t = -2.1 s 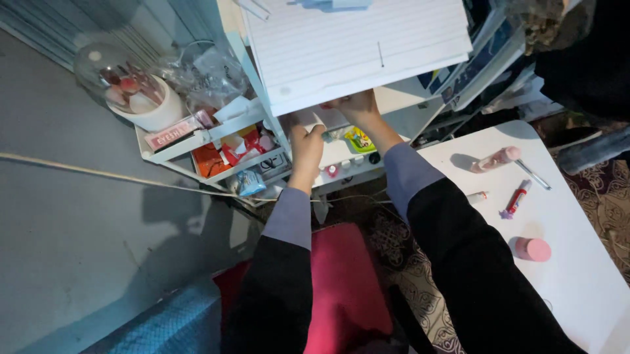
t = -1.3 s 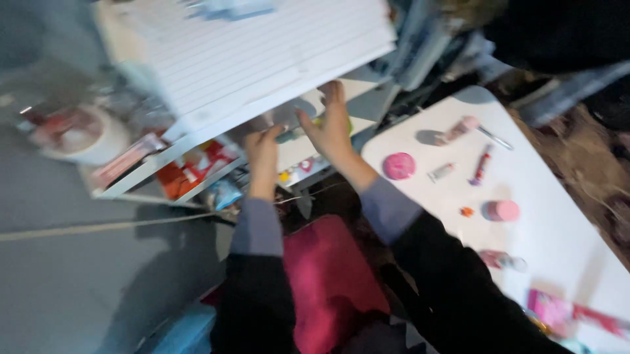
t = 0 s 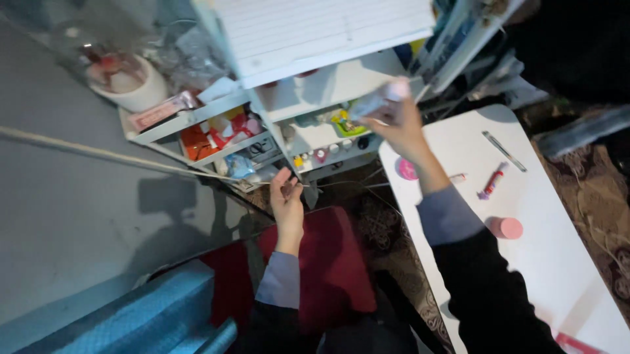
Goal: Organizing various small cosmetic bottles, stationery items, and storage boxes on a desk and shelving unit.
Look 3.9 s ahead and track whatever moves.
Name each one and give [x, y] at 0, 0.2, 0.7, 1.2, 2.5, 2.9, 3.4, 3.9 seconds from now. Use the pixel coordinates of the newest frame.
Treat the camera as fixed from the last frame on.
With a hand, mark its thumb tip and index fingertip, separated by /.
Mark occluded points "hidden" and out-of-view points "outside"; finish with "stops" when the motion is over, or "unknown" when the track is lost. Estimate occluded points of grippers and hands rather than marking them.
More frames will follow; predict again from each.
clear bottle with pink cap: [379, 100] [310, 87] [274, 94] stops
round hot-pink container: [407, 169] [407, 169] [407, 169] [406, 159] [381, 61] [386, 58] stops
light pink jar: [507, 228] [507, 228] [507, 228] [507, 228] [507, 228] [507, 228] [498, 214] [501, 213]
left hand: [299, 186]/[286, 172] [289, 192]/[278, 177] [286, 195]/[278, 181] [308, 186]/[301, 171] [303, 202]/[300, 191] [338, 183]/[336, 172] [411, 200]/[411, 189] [489, 319]/[494, 290]
right hand: [367, 119]/[381, 91] [302, 111]/[310, 76] [273, 110]/[278, 85] [397, 135]/[409, 120] [374, 73]/[386, 59] [459, 121]/[472, 111] [488, 222]/[508, 202] [491, 217]/[505, 207]

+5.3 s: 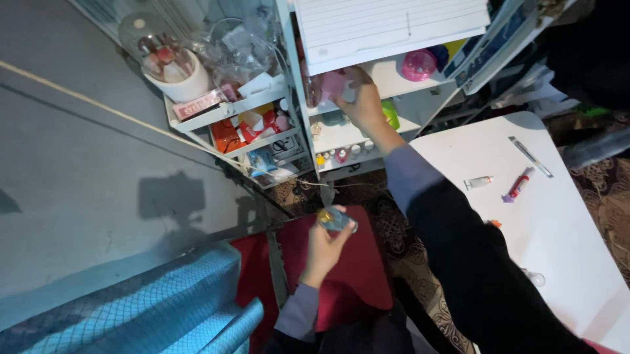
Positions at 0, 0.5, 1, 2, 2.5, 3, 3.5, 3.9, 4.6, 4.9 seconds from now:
blue bottle with gold cap: [336, 220] [354, 167] [378, 83] [362, 60] stops
red and white marker: [519, 184] [519, 184] [519, 184] [519, 184] [526, 178] [592, 137] outside outside hidden hidden
small white and orange tube: [479, 182] [479, 182] [479, 182] [479, 182] [493, 181] [481, 186] [410, 55] outside outside [390, 78]
left hand: [350, 224]/[343, 211] [374, 176]/[360, 163] [341, 188]/[330, 173] [388, 200]/[384, 188] [477, 202]/[478, 183] [473, 191]/[474, 186] [406, 81]/[397, 51] outside outside [378, 68]/[388, 57]
right hand: [335, 99]/[345, 75] [366, 194]/[368, 163] [366, 96]/[377, 76] [513, 169]/[522, 169] [504, 188]/[517, 192] [558, 147]/[554, 143] outside outside outside [390, 101]/[395, 89]

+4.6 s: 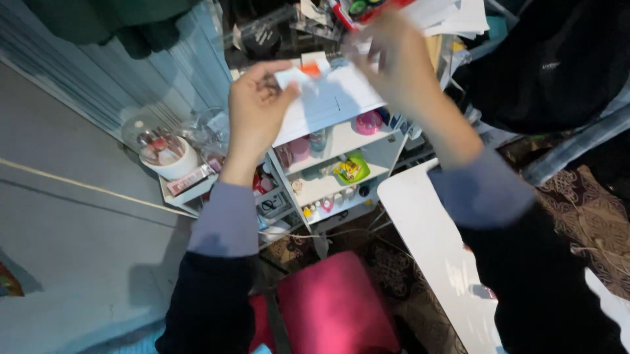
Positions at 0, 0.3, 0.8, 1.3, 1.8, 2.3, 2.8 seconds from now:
small white and orange tube: [300, 75] [345, 162] hidden hidden hidden [318, 118] hidden
silver pen: [500, 186] [500, 186] [500, 186] [500, 186] [500, 186] [479, 179] [575, 87]
left hand: [297, 89]/[293, 69] [335, 156]/[342, 146] [321, 203]/[323, 199] [318, 217]/[320, 211] [332, 216]/[335, 211] [370, 229]/[373, 224] [374, 219]/[377, 214]
right hand: [355, 61]/[348, 44] [351, 177]/[353, 167] [354, 132]/[360, 132] [350, 126]/[353, 112] [411, 141]/[410, 134] [487, 194]/[492, 187] [556, 115]/[555, 117]

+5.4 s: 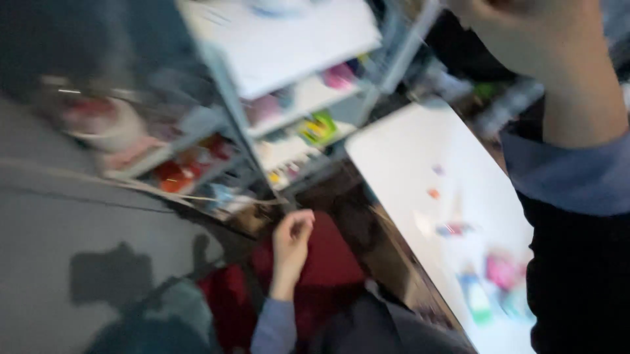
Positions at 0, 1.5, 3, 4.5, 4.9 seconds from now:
small pink bottle with clear cap: [455, 229] [331, 137] [265, 90] [276, 103] [276, 103]
left hand: [310, 220]/[311, 217] [322, 228]/[308, 205] [284, 234]/[279, 222] [307, 220]/[305, 210] [409, 240]/[414, 223]

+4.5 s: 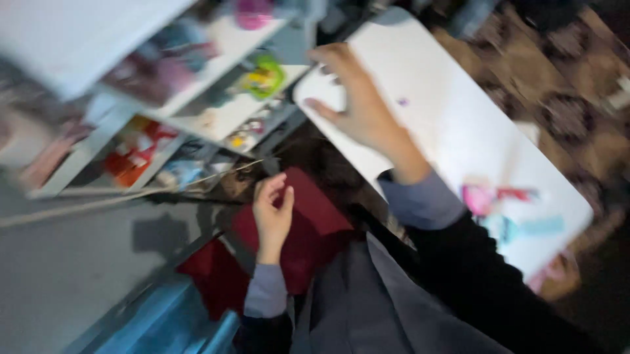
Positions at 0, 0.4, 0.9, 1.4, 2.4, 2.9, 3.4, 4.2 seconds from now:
tall red bottle with white cap: [517, 194] [517, 194] [502, 203] [535, 171] hidden hidden hidden [202, 64]
small pink box: [478, 199] [478, 199] [475, 207] [446, 178] [246, 223] [284, 208] [407, 197] [351, 212]
round teal jar: [500, 230] [500, 230] [500, 230] [500, 230] [500, 230] [500, 230] [500, 230] [439, 189]
left hand: [290, 187]/[286, 176] [406, 184]/[408, 164] [454, 219]/[467, 187] [439, 198]/[430, 164] [277, 227]/[234, 213] [290, 217]/[283, 199] [402, 214]/[386, 183] [359, 221]/[334, 201]
right hand: [308, 102]/[310, 52] [556, 168]/[580, 141] [493, 214]/[510, 193] [514, 180]/[527, 163] [246, 35]/[242, 26] [337, 111]/[336, 99] [505, 238]/[514, 218] [425, 202]/[445, 166]

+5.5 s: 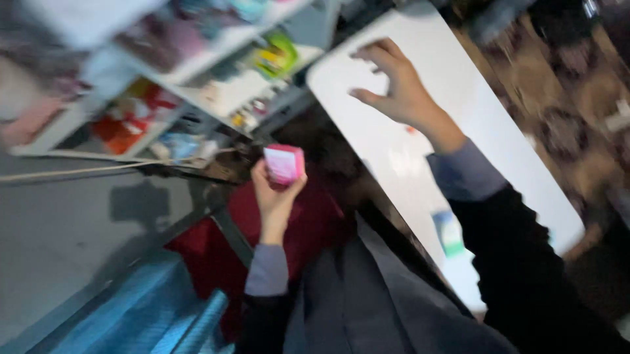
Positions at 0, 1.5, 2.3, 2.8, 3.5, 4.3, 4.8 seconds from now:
small pink box: [283, 164] [319, 170] [254, 197] [259, 192] [309, 178] [398, 199] [296, 206]
cream and green tube with blue cap: [449, 233] [362, 178] outside outside outside [278, 6] hidden
light blue comb: [535, 243] [535, 243] [535, 243] [535, 243] [535, 243] [502, 242] [361, 167]
left hand: [303, 176]/[275, 160] [330, 179]/[325, 167] [268, 203]/[255, 191] [275, 199]/[262, 188] [329, 195]/[317, 178] [412, 217]/[399, 195] [318, 214]/[300, 203]
right hand: [351, 93]/[353, 54] [367, 175]/[354, 165] outside outside [513, 156]/[514, 148] [481, 255]/[488, 270] [373, 180]/[368, 172]

